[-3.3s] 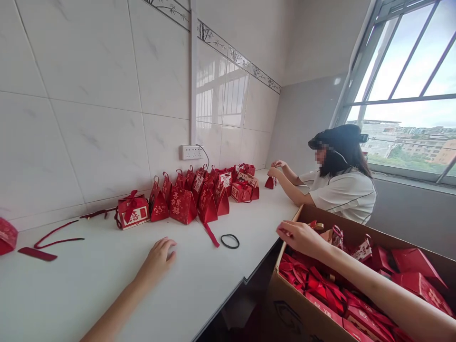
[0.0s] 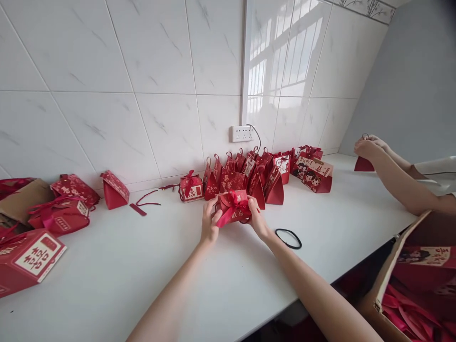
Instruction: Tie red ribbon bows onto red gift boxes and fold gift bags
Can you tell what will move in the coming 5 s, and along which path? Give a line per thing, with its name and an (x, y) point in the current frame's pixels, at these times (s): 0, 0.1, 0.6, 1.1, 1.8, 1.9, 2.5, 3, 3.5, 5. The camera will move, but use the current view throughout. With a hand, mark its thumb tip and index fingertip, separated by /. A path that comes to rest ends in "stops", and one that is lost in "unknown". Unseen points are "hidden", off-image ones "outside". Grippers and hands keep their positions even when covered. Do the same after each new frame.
red gift box with cream double-happiness label: (232, 208) (231, 208) (225, 211) (227, 209) (230, 209) (231, 208) (229, 204) (221, 204) (229, 219) (227, 223)
red satin ribbon: (234, 205) (234, 204) (229, 224) (232, 220) (231, 213) (230, 210) (228, 204) stops
left hand: (220, 206)/(218, 196) (212, 203)/(217, 198) (220, 203)/(209, 203) (215, 202)/(213, 210) (221, 205)/(216, 215) (226, 209)/(220, 214) (222, 205)/(219, 212) (201, 197)/(199, 203) (172, 197)/(171, 204) (196, 177)/(204, 175)
right hand: (246, 199)/(241, 196) (242, 202)/(242, 197) (234, 210)/(242, 211) (235, 211)/(243, 216) (241, 203)/(247, 211) (244, 201)/(249, 209) (238, 214)/(241, 213) (262, 196)/(264, 201) (281, 191)/(285, 198) (252, 181)/(241, 177)

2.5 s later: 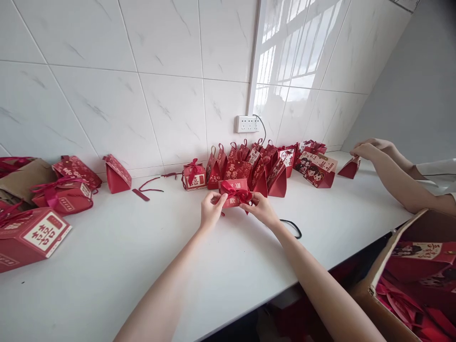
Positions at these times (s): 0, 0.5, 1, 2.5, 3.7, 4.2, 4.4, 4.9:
red gift box with cream double-happiness label: (234, 194) (225, 193) (234, 208) (231, 212) (231, 212) (230, 213) (230, 214) (230, 221)
red satin ribbon: (234, 193) (231, 189) (232, 193) (233, 193) (230, 197) (231, 198) (231, 200) (230, 207)
left hand: (226, 194)/(223, 201) (205, 186)/(203, 192) (176, 184)/(175, 192) (204, 164)/(212, 163) (187, 173)/(188, 179) (227, 201)/(216, 199) (227, 202)/(213, 204) (223, 206)/(217, 217)
right hand: (241, 204)/(245, 204) (267, 188)/(268, 193) (286, 184)/(290, 190) (259, 171)/(248, 167) (290, 168)/(298, 196) (238, 199)/(245, 202) (237, 203)/(247, 206) (241, 207)/(247, 216)

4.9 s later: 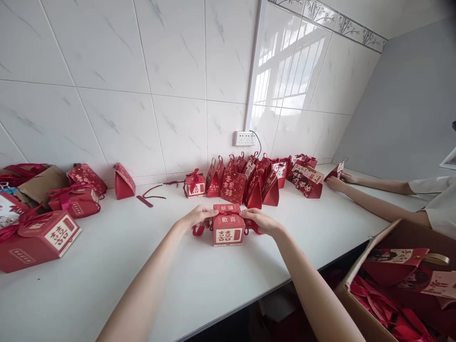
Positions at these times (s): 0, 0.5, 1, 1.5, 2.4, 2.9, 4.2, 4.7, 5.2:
left hand: (222, 211)/(216, 222) (215, 214)/(207, 225) (215, 215)/(205, 223) (217, 215)/(210, 219) (218, 217)/(205, 221) (215, 221)/(205, 221) (218, 213)/(218, 215) (223, 199)/(228, 198) (223, 207)/(228, 207)
right hand: (238, 213)/(243, 221) (241, 214)/(250, 221) (242, 215)/(253, 221) (243, 212)/(251, 222) (241, 214)/(249, 221) (242, 219)/(248, 223) (227, 210)/(224, 208) (226, 214)/(225, 214) (225, 210)/(227, 212)

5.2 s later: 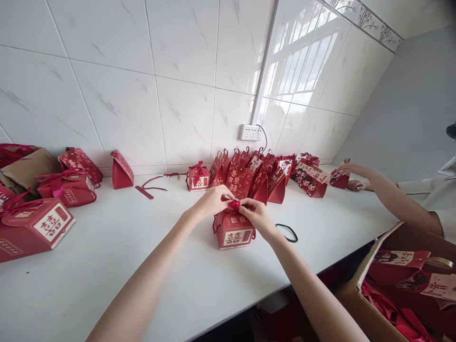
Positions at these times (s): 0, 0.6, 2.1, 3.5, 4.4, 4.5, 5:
red satin ribbon: (235, 205) (237, 203) (237, 208) (237, 212) (237, 214) (240, 214) (232, 210)
left hand: (231, 202)/(235, 202) (241, 205)/(231, 214) (231, 205)/(232, 211) (228, 212)/(214, 214) (228, 212)/(225, 219) stops
right hand: (235, 205)/(236, 208) (239, 204)/(242, 205) (245, 206)/(242, 212) (247, 212)/(252, 220) (255, 215)/(251, 220) (258, 213)/(257, 212) (229, 208)/(232, 211)

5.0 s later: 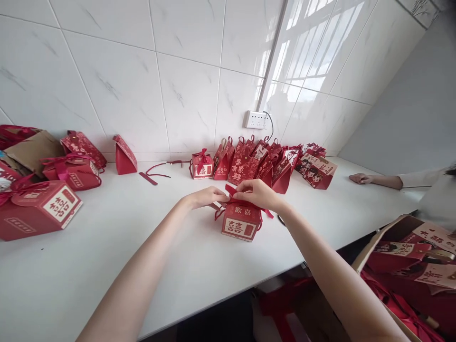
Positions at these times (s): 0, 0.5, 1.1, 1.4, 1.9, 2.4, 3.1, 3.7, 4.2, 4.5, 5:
red satin ribbon: (236, 198) (241, 199) (249, 201) (249, 202) (253, 205) (252, 204) (251, 204) (245, 200) (247, 203) (248, 202) (253, 206)
left hand: (234, 201)/(231, 207) (232, 205)/(219, 209) (242, 203)/(242, 203) (247, 198)/(239, 205) (248, 198)/(238, 203) (247, 198)/(251, 202) (246, 196)/(247, 200) (229, 194)/(221, 196) (239, 196)/(228, 200) (238, 202)/(242, 198) (244, 205)/(246, 214)
right hand: (233, 196)/(236, 199) (237, 193)/(242, 198) (263, 202)/(268, 217) (259, 207)/(264, 220) (261, 210)/(262, 222) (260, 202)/(264, 210) (259, 210)/(263, 223) (263, 203)/(261, 211) (260, 201)/(262, 204) (262, 197)/(260, 197) (267, 210)/(262, 212)

